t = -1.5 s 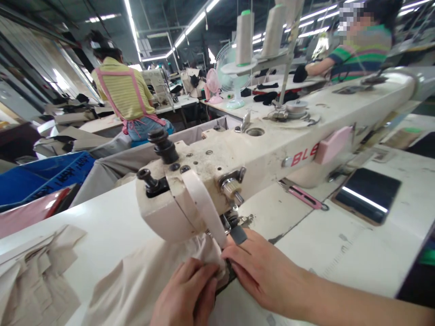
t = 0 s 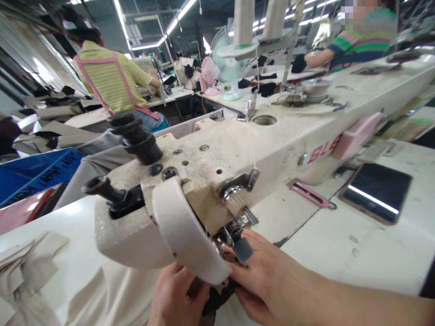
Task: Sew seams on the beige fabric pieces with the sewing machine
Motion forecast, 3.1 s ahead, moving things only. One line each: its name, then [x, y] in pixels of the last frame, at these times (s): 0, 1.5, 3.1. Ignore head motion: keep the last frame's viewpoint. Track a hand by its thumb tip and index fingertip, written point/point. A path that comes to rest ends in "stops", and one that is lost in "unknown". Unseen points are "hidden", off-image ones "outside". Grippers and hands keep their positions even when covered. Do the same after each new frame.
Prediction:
beige fabric piece: [122, 294] [112, 309] [93, 325]
left hand: [202, 271]/[208, 266] [205, 262]/[217, 262] unknown
right hand: [241, 296]/[219, 270] [241, 282]/[226, 276] [243, 262]/[231, 269]

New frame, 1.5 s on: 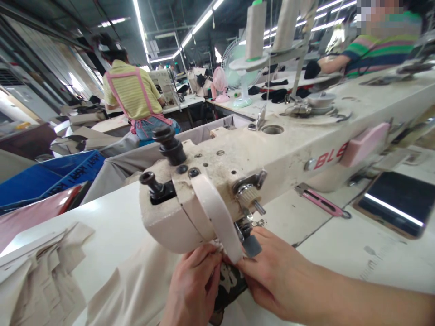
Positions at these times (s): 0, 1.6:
beige fabric piece: [135, 290] [119, 302]
right hand: [249, 281]/[235, 274] [251, 262]/[240, 268]

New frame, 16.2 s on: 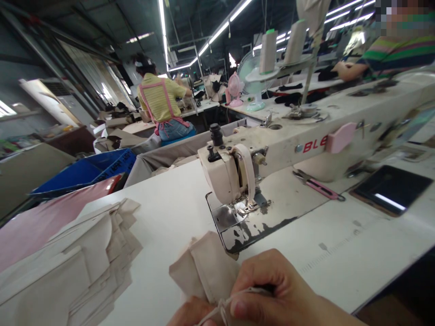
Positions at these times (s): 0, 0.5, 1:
beige fabric piece: [207, 272] [212, 256] [215, 247]

